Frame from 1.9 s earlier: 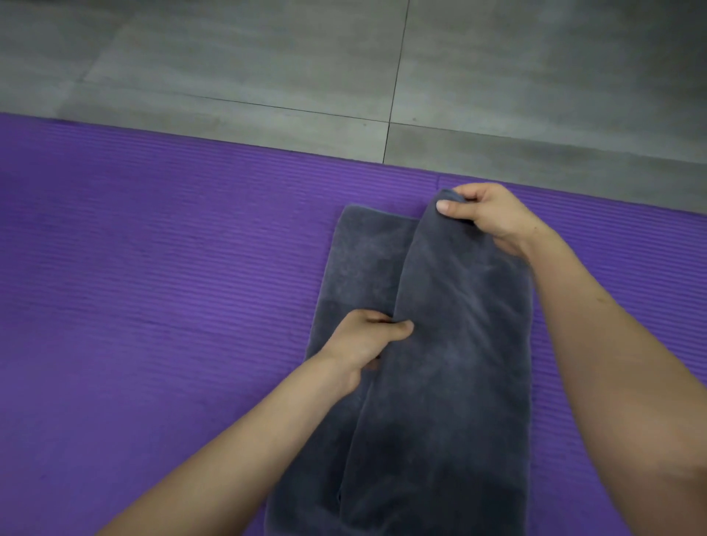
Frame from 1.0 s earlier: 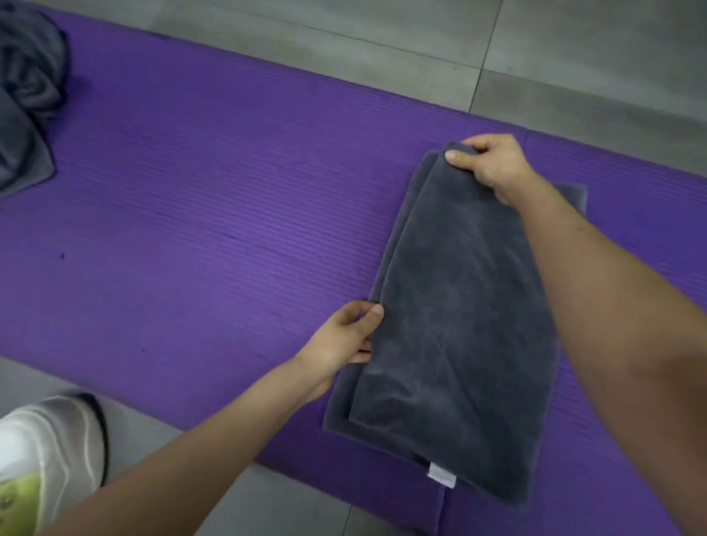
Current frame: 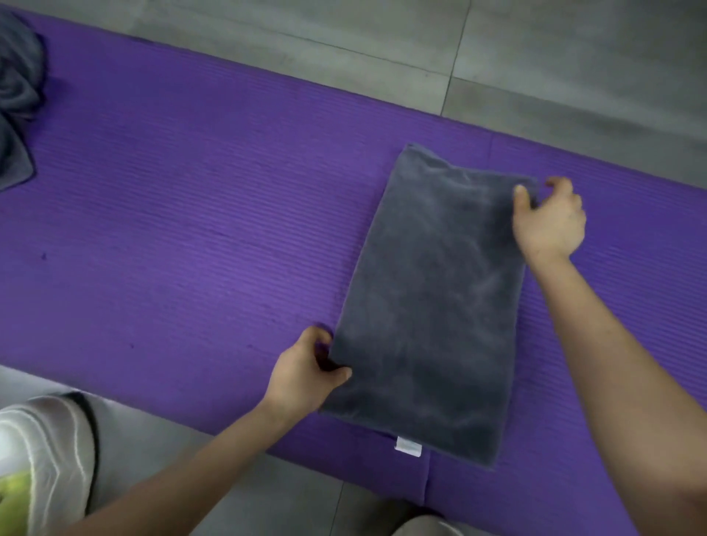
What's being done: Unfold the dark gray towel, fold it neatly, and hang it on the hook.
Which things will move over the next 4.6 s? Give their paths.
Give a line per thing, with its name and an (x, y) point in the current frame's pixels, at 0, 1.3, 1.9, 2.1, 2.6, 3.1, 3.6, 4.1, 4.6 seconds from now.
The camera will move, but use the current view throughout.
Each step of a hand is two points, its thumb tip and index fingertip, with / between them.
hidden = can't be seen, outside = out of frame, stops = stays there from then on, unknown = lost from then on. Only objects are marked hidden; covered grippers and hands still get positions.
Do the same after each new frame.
dark gray towel: (433, 304) (379, 314) (386, 336) (395, 347) (403, 319) (409, 308) (414, 298) (437, 322) (459, 313)
left hand: (350, 365)/(333, 345) (351, 392)/(377, 384) (295, 372)/(295, 375) (300, 316)/(292, 321) (320, 253)/(311, 258) (321, 216)/(307, 214) (393, 360)/(400, 314) (477, 283)/(455, 277) (477, 231)/(479, 236)
right hand: (520, 187)/(550, 183) (509, 368)/(535, 359) (483, 401)/(467, 396) (488, 422)/(489, 403) (548, 328)/(553, 324) (534, 301)/(548, 288) (426, 339)/(418, 324) (473, 260)/(462, 251) (593, 294)/(581, 259)

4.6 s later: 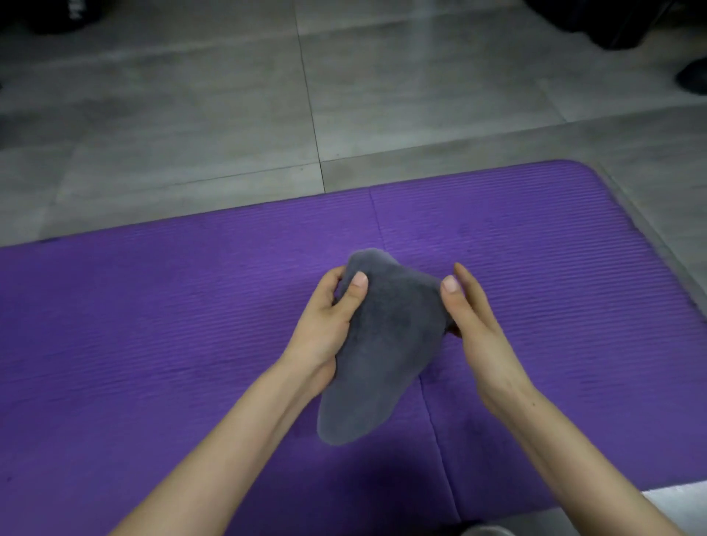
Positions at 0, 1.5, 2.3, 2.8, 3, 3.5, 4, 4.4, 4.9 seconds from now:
dark gray towel: (384, 337) (360, 252) hidden hidden hidden outside outside outside outside
left hand: (366, 274)/(373, 275) (304, 131)/(302, 142) unknown
right hand: (447, 283)/(448, 258) (351, 182)/(363, 162) unknown

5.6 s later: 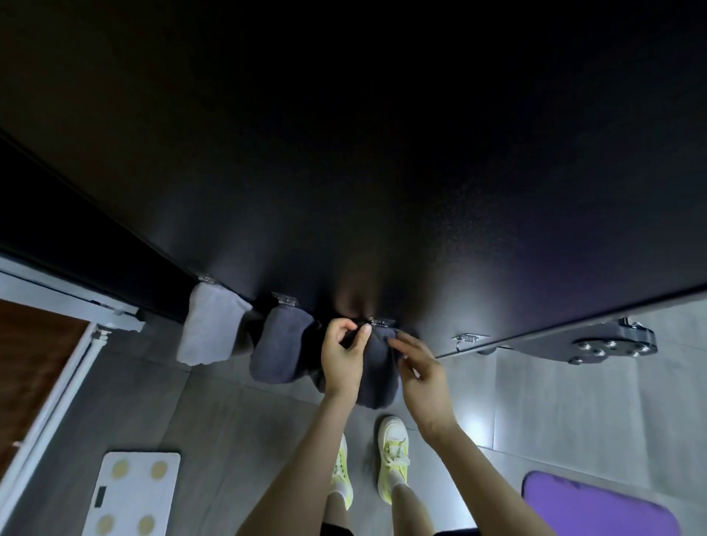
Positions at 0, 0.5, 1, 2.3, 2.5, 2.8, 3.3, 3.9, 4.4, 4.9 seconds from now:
dark gray towel: (378, 367) (378, 368) (373, 369) (361, 352) stops
left hand: (365, 327)/(357, 330) (366, 327)/(340, 330) (360, 331)/(363, 336) (491, 387)/(494, 401) (663, 468)/(636, 476) outside outside outside unknown
right hand: (402, 361)/(382, 340) (392, 361)/(381, 336) (382, 352)/(382, 338) (545, 452)/(525, 461) outside outside outside outside outside outside

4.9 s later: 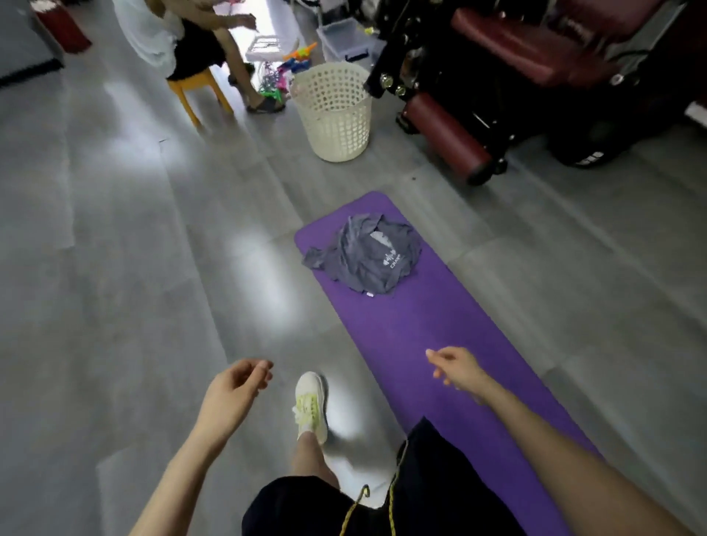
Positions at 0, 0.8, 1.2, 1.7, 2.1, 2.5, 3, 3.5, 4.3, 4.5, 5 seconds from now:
dark gray towel with white logo: (370, 254) (370, 254) (370, 254) (370, 254) (368, 263) (387, 295) (476, 393) (460, 394) (457, 360) stops
left hand: (266, 362)/(276, 369) (358, 251)/(358, 255) (374, 267)/(369, 270) (374, 252)/(378, 243) (379, 254)/(377, 252) (405, 292)/(405, 288) (498, 389)/(504, 387) (458, 336)/(459, 334) (429, 298)/(431, 293) (410, 312)/(415, 311) (429, 324)/(433, 320)
right hand: (428, 351)/(433, 368) (427, 313)/(420, 324) (419, 308)/(413, 316) (405, 296)/(401, 304) (399, 301)/(396, 307) (412, 309)/(421, 304) (492, 404)/(502, 404) (475, 391)/(480, 393) (466, 358)/(467, 358) (465, 365)/(464, 366) (431, 334)/(442, 324)

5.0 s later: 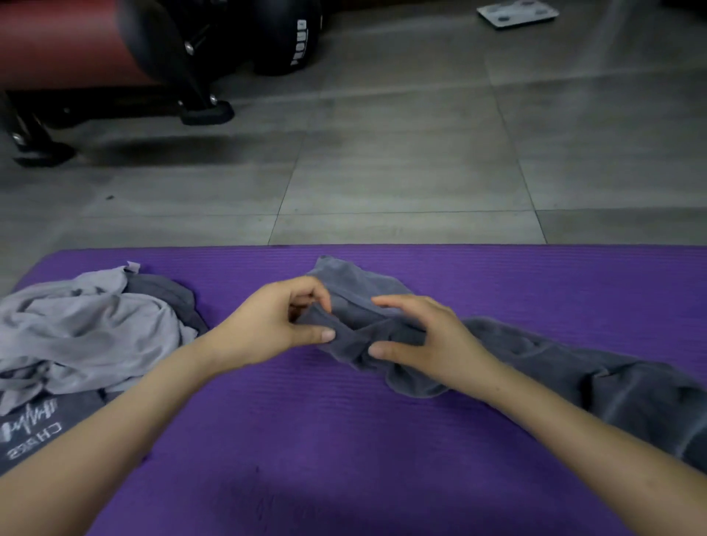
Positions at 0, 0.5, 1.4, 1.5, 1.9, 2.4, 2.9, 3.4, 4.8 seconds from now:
dark gray towel with white logo: (492, 348) (446, 318) (520, 264) (516, 245) (546, 270) (494, 374) (411, 416) (398, 413) (438, 412)
left hand: (337, 336)/(333, 314) (432, 152)/(407, 137) unknown
right hand: (369, 349)/(363, 301) (444, 197)/(458, 184) outside/(660, 43) outside/(664, 29) outside unknown

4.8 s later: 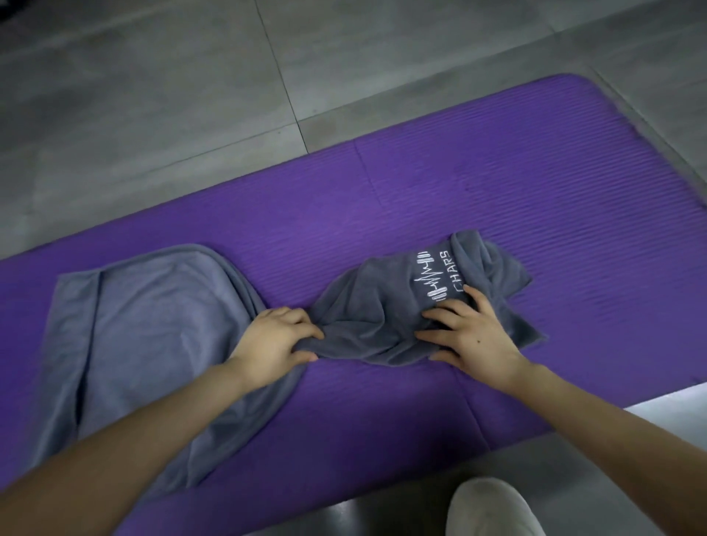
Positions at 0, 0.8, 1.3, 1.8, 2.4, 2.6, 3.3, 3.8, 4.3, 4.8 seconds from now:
dark gray towel with white logo: (237, 348) (300, 314) (294, 313) (320, 262) (304, 279) (308, 269) (335, 288) (342, 297) (341, 301) (314, 317)
left hand: (320, 357)/(320, 340) (330, 241)/(326, 229) (319, 205)/(320, 206) (325, 166)/(315, 148) (421, 277)/(414, 262) (420, 268)/(411, 253) (423, 333)/(414, 334) (371, 418)/(366, 413) (286, 418)/(296, 405) (108, 504)/(115, 490)
right hand: (427, 357)/(422, 341) (480, 243)/(484, 228) (518, 214)/(518, 203) (526, 145)/(545, 134) (513, 278)/(524, 281) (572, 268)/(570, 260) (523, 324)/(522, 320) (451, 378)/(453, 377) (383, 385)/(384, 383) (207, 473)/(229, 447)

